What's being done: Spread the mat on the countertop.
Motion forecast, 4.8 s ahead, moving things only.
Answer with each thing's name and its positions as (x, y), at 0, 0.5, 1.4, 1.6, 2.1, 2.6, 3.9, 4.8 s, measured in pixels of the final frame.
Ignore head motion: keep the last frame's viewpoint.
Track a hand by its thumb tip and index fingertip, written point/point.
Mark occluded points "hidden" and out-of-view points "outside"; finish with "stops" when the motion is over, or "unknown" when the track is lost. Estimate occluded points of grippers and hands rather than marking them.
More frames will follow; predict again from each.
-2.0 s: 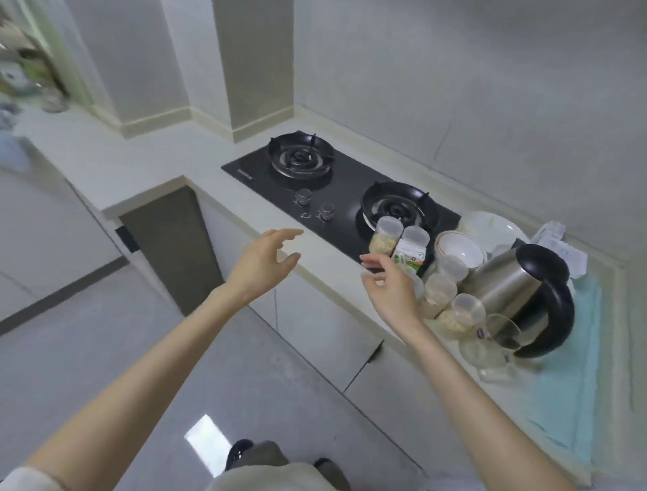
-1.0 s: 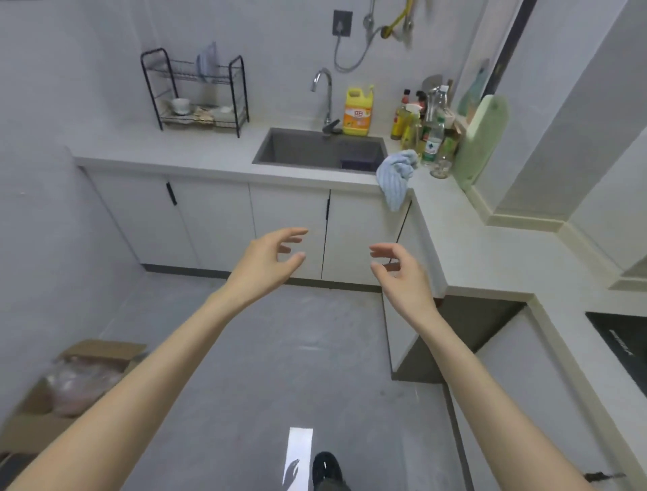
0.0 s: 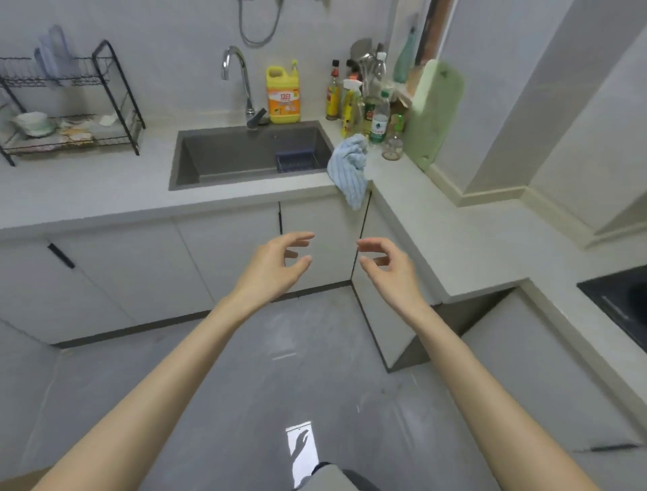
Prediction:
light teal silicone mat: outside outside outside outside outside outside hidden (326, 438)
left hand: (310, 256)/(313, 233) (557, 360)/(577, 339) unknown
right hand: (363, 258)/(357, 244) outside unknown

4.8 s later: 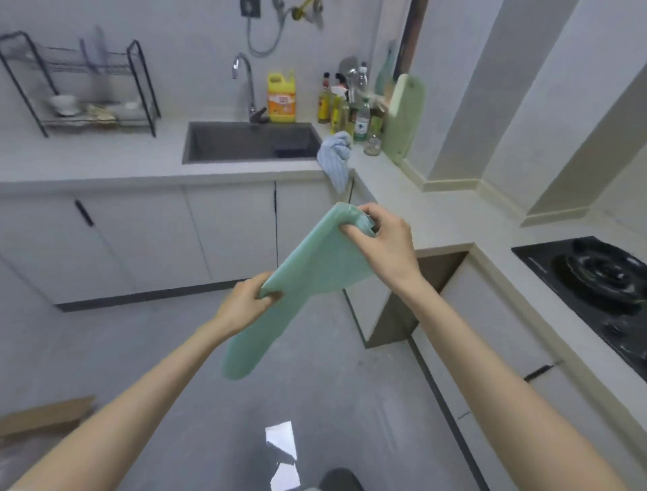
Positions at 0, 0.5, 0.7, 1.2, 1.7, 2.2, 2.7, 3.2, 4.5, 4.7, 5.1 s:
light teal silicone mat: (298, 278) (162, 193) (119, 160) (20, 134) outside outside outside outside (26, 100) (40, 89) (72, 147)
left hand: (280, 292)/(285, 279) (148, 207)/(153, 201) (110, 175)/(116, 176) (4, 143)/(14, 144) outside outside outside outside outside outside (6, 150)/(39, 141)
right hand: (343, 223)/(345, 222) (185, 129)/(184, 128) (147, 98)/(147, 98) (72, 90)/(68, 88) (11, 90)/outside outside (25, 137)/(20, 140) (3, 143)/outside (59, 73)/(52, 69) (84, 76)/(72, 69) (115, 139)/(107, 139)

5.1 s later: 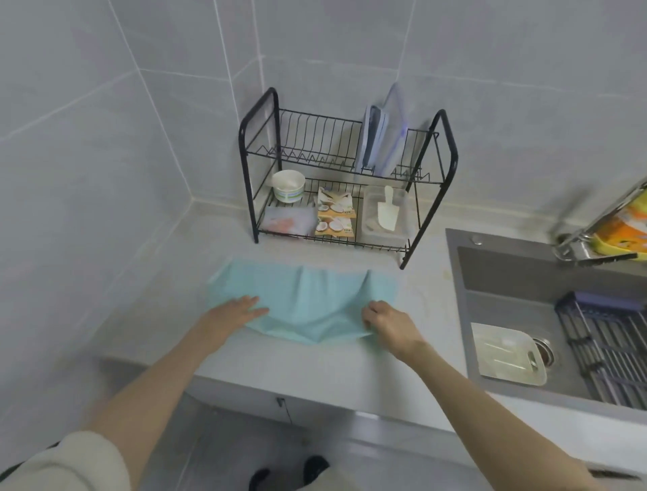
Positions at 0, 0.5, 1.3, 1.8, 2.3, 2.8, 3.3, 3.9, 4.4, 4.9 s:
light teal silicone mat: (303, 301) (311, 290) (302, 312) (303, 313) (302, 308) (301, 318) (296, 369) (295, 361) (299, 352) (289, 348)
left hand: (222, 317)/(266, 300) (209, 307)/(223, 282) (247, 302)/(260, 282) (275, 281)/(273, 279) (265, 283)/(273, 276) (241, 328)/(254, 326) (223, 430)/(245, 422) (257, 379)/(263, 358) (205, 319)/(191, 304) (209, 293)/(208, 302)
right hand: (383, 328)/(370, 324) (402, 307)/(391, 292) (368, 303)/(361, 289) (356, 288)/(356, 291) (349, 285)/(353, 287) (356, 324)/(354, 311) (349, 443)/(344, 423) (349, 383)/(345, 372) (292, 296)/(286, 289) (261, 285)/(264, 277)

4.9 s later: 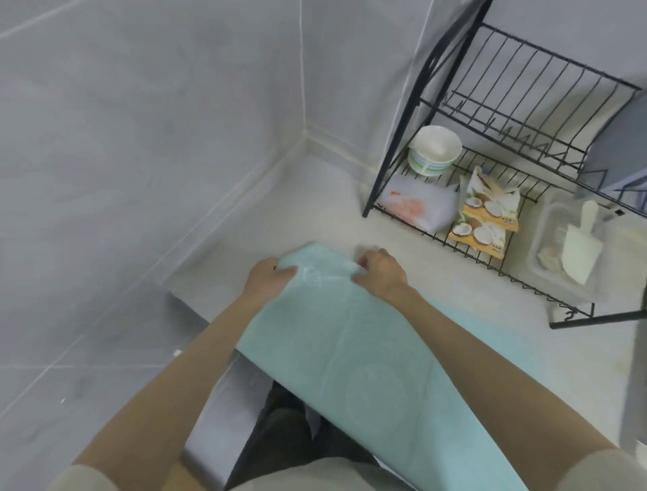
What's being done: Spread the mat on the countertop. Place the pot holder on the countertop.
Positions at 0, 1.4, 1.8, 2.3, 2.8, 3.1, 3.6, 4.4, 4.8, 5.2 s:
light teal silicone mat: (369, 375) (354, 329) (360, 327) (364, 325) (363, 324) (363, 327) (363, 337) (363, 337) (363, 337) hidden
left hand: (296, 266)/(290, 273) (388, 276)/(398, 265) (434, 326)/(447, 307) (430, 328)/(444, 300) (433, 334)/(448, 302) (436, 344)/(447, 310) (446, 337)/(455, 310) outside unknown
right hand: (356, 276)/(362, 264) (468, 329)/(472, 316) (516, 364)/(533, 356) (518, 337)/(516, 331) (534, 344)/(531, 341) (542, 352)/(536, 351) (534, 374)/(531, 359) outside unknown

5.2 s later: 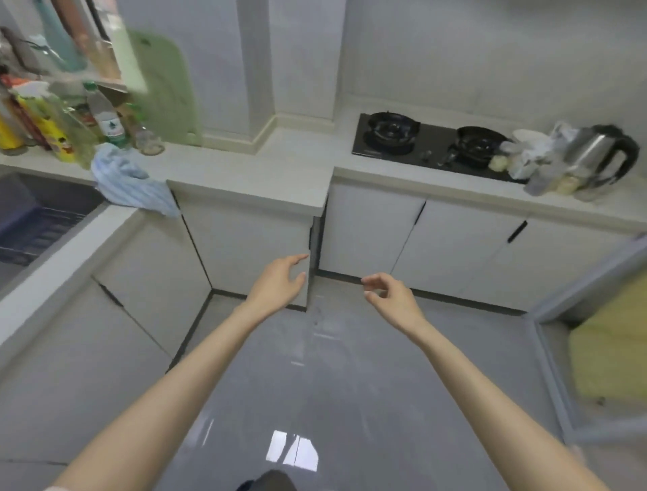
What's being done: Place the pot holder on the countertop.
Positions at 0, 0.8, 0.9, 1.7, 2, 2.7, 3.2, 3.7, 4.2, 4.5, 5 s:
white cabinet door with black handle: (366, 231) (366, 231) (366, 231) (364, 223) (367, 227) (337, 246) (322, 243) (238, 281) stops
left hand: (305, 272)/(306, 252) (427, 194)/(428, 188) (429, 191)/(429, 187) (438, 208)/(429, 207) (438, 222)/(427, 217) (360, 239)/(356, 251) (325, 246)/(317, 246) (350, 241)/(339, 240) (361, 254)/(356, 252) (355, 270)/(351, 267) (353, 275)/(349, 272)
right hand: (366, 292)/(361, 283) (479, 213)/(474, 206) (480, 202)/(476, 196) (468, 202)/(456, 191) (463, 205)/(453, 194) (418, 230)/(406, 225) (397, 233)/(388, 232) (398, 230)/(389, 229) (393, 254)/(386, 252) (376, 268)/(372, 264) (372, 276)/(370, 270)

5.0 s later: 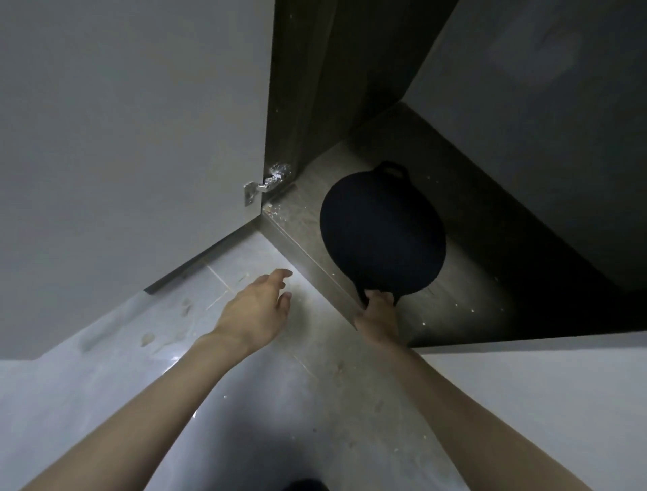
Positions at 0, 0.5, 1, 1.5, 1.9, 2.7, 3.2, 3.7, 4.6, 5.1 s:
round black two-handled plate (pot holder): (383, 233) (344, 269) (338, 275) (300, 383) hidden hidden hidden hidden hidden hidden
left hand: (288, 288)/(290, 268) (299, 287)/(295, 297) (286, 297)/(282, 284) (156, 434)/(142, 417) unknown
right hand: (359, 314)/(365, 291) (308, 328)/(307, 296) (341, 357)/(314, 318) outside/(296, 458) unknown

